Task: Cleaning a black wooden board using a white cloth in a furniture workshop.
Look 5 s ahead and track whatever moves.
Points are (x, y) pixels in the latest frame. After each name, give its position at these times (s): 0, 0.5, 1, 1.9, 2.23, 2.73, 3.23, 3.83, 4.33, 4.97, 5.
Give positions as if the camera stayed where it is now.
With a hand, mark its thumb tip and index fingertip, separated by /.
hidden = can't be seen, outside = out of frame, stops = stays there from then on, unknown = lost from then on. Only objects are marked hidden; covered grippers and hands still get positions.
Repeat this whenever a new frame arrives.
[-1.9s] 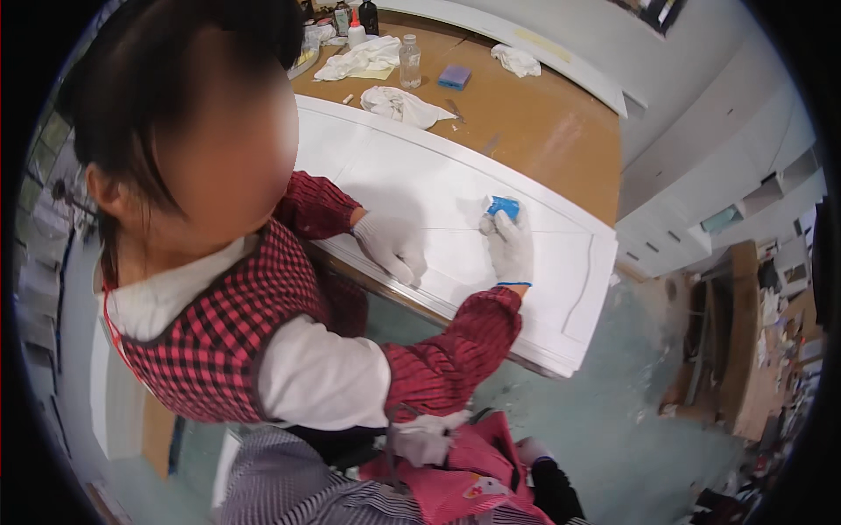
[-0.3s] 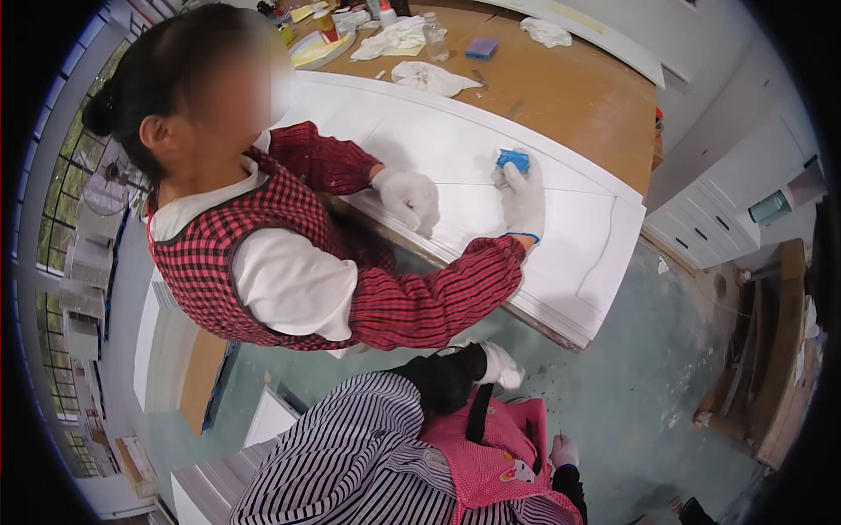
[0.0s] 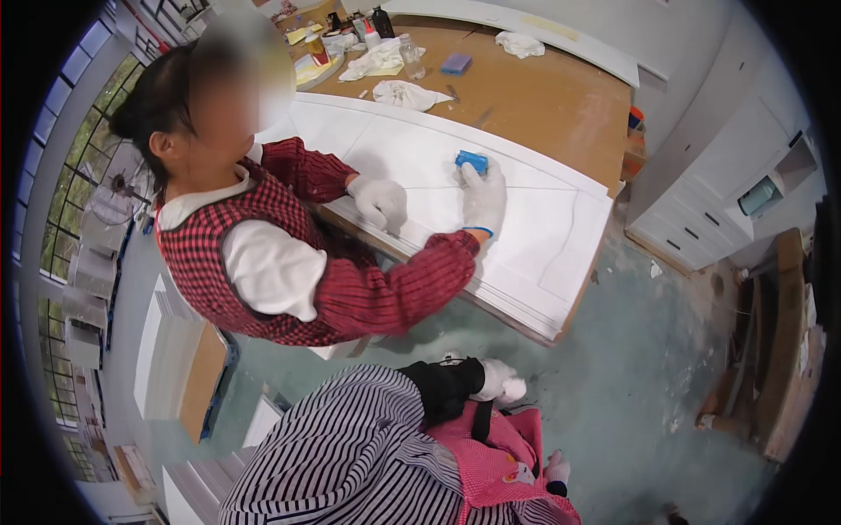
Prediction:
white cloth: (507, 386) (614, 376) (666, 427) (716, 507) outside hidden hidden hidden hidden hidden hidden
left hand: (504, 395)/(504, 386) (619, 378)/(629, 367) (680, 408)/(689, 414) (730, 497)/(718, 510) outside unknown
right hand: (554, 452)/(548, 459) (640, 429)/(636, 435) (692, 406)/(694, 394) (716, 516)/(711, 517) outside unknown

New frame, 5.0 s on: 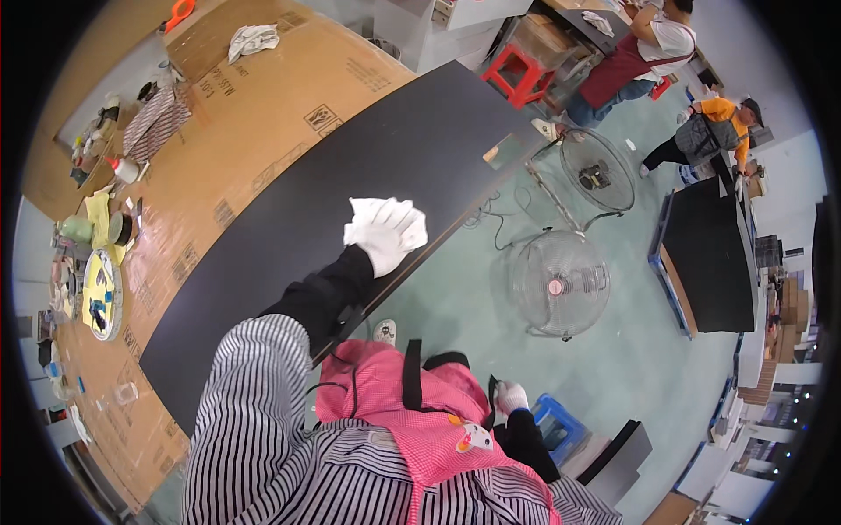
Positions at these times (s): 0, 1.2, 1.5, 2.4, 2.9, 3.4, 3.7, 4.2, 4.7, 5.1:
white cloth: (386, 223) (432, 114) (322, 188) (381, 198) (479, 102) (390, 119) (430, 78) (439, 68) (449, 63) (490, 127)
small dark scraper blade: (493, 392) hidden hidden (538, 148) (530, 147) (526, 149) (524, 151) (530, 150) (536, 163) (546, 165)
left hand: (402, 244)/(404, 214) (459, 119)/(454, 102) (341, 174)/(339, 173) (387, 193)/(380, 184) (494, 106)/(488, 100) (407, 116)/(402, 113) (455, 84)/(447, 74) (455, 72)/(448, 62) (466, 71)/(462, 62) (494, 116)/(485, 110)
right hand: (498, 380)/(495, 387) (534, 276)/(537, 268) (528, 245)/(530, 246) (534, 135)/(527, 144) (527, 141)/(519, 146) (526, 148)/(521, 155) (524, 145)/(518, 151) (525, 145)/(515, 150) (532, 142)/(516, 150) (541, 144)/(525, 149)

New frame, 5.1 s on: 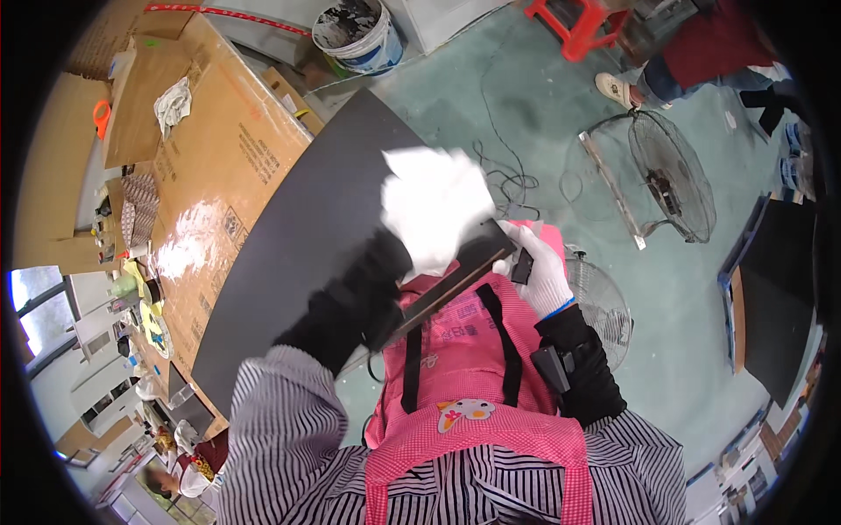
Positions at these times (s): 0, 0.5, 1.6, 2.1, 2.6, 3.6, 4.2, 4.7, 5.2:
white cloth: (436, 197) (468, 238) (435, 241) (313, 248) stops
small dark scraper blade: (522, 266) (513, 264) (523, 276) (499, 212) (508, 221) (498, 222) (506, 219) (529, 226) (527, 233)
left hand: (444, 173)/(434, 158) (496, 248)/(491, 233) (456, 273)/(470, 248) (323, 232)/(298, 211) (323, 231)/(299, 214) (308, 223)/(299, 215) (318, 237)/(296, 227) (321, 235)/(298, 225) unknown
right hand: (524, 225)/(500, 225) (524, 224)/(498, 222) (527, 236)/(506, 238) (504, 217)/(506, 214) (508, 222)/(503, 221) (507, 224)/(505, 221) (507, 219)/(506, 218) (526, 232)/(527, 232) (529, 240)/(528, 236)

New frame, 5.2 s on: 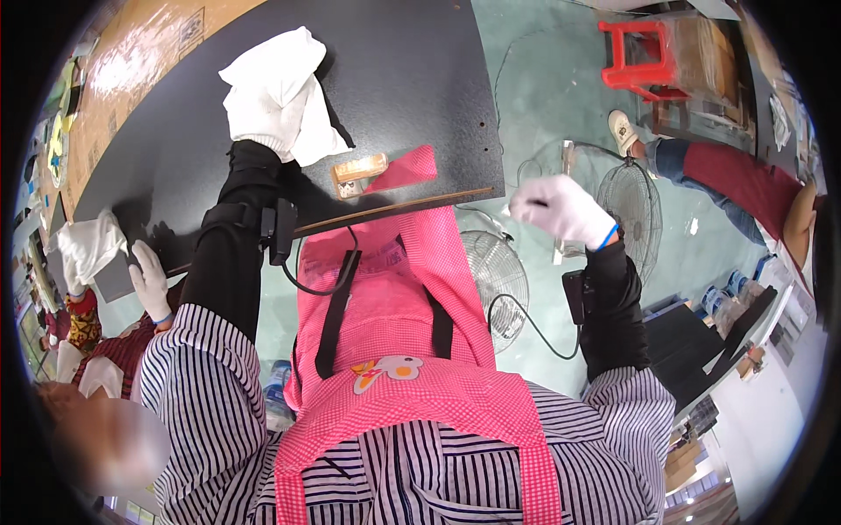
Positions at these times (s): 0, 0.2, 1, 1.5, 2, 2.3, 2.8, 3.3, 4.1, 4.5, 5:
white cloth: (288, 91) (290, 91) (293, 89) (296, 92) (310, 87) (312, 85) (161, 194) (152, 209) (154, 208) (153, 210) (167, 216)
small dark scraper blade: (522, 206) (495, 102) (488, 74) (492, 87) (509, 158) (499, 220) (359, 209) (302, 221) (207, 205) (213, 209) (218, 183)
right hand: (519, 214)/(519, 210) (512, 112)/(505, 98) (502, 79)/(492, 63) (511, 95)/(498, 82) (520, 166)/(516, 155) (509, 196)/(517, 179) (358, 216)/(363, 197) (304, 233)/(312, 223) (208, 214)/(222, 210) (215, 219)/(229, 214) (213, 191)/(232, 190)

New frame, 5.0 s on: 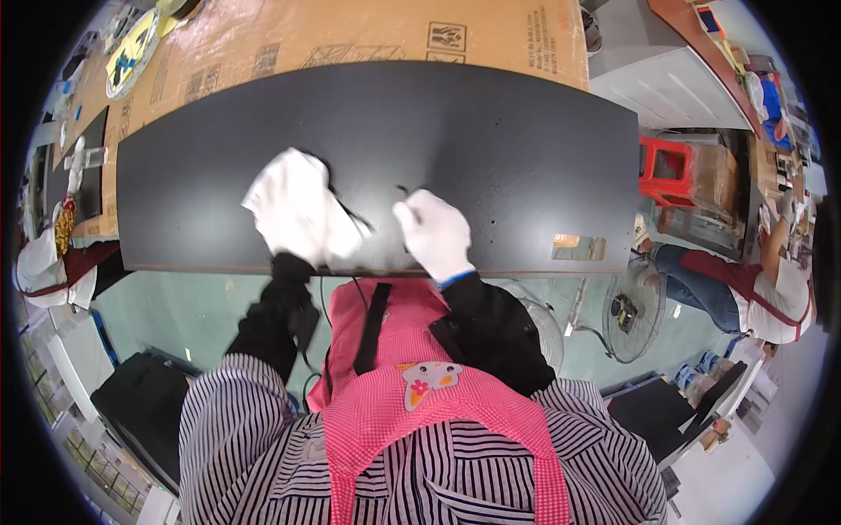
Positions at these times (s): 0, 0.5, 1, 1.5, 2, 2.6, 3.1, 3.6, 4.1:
white cloth: (301, 203) (479, 204) (455, 123) (571, 175) (614, 205) (544, 264) (264, 225) (186, 162) (372, 138)
small dark scraper blade: (405, 197) (593, 242) (577, 242) (600, 270) (579, 345) (595, 320) (563, 229) (483, 231) (516, 235)
left hand: (326, 199)/(299, 165) (503, 225)/(510, 211) (475, 117)/(468, 76) (581, 205)/(584, 194) (605, 229)/(634, 202) (532, 259)/(541, 252) (293, 256)/(269, 221) (222, 142)/(203, 152) (406, 183)/(391, 148)
right hand: (403, 203)/(415, 210) (618, 223)/(605, 237) (600, 222)/(591, 232) (622, 259)/(613, 264) (579, 343)/(596, 335) (587, 315)/(612, 306) (552, 227)/(561, 210) (490, 208)/(486, 214) (538, 208)/(527, 213)

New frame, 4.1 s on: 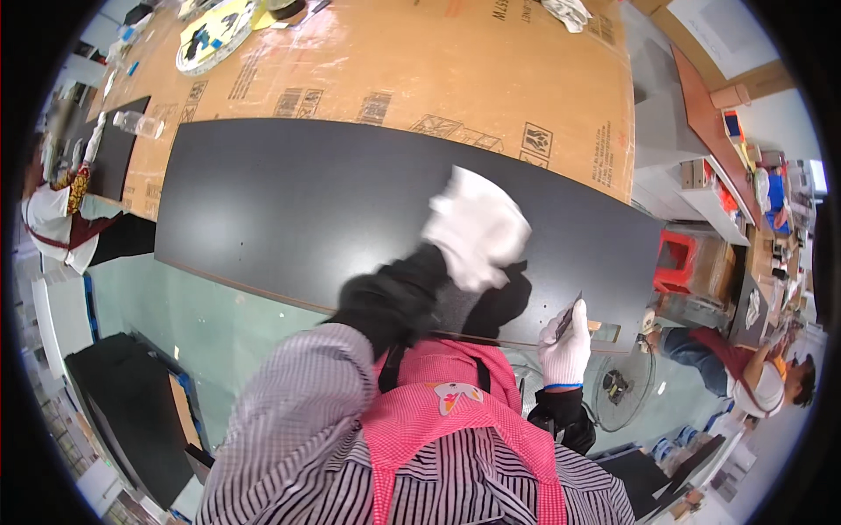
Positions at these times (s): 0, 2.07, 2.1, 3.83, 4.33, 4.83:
white cloth: (481, 223) (252, 128) (233, 129) (433, 236) (162, 212) (208, 246)
small dark scraper blade: (566, 320) (398, 284) (393, 279) (494, 331) (329, 291) (295, 286)
left hand: (501, 269)/(496, 236) (292, 147)/(281, 131) (269, 134)/(258, 124) (440, 288)/(452, 243) (174, 204)/(168, 193) (223, 271)/(215, 243)
right hand: (586, 302)/(578, 305) (419, 256)/(407, 271) (411, 250)/(399, 266) (506, 314)/(495, 317) (331, 267)/(329, 272) (296, 261)/(296, 265)

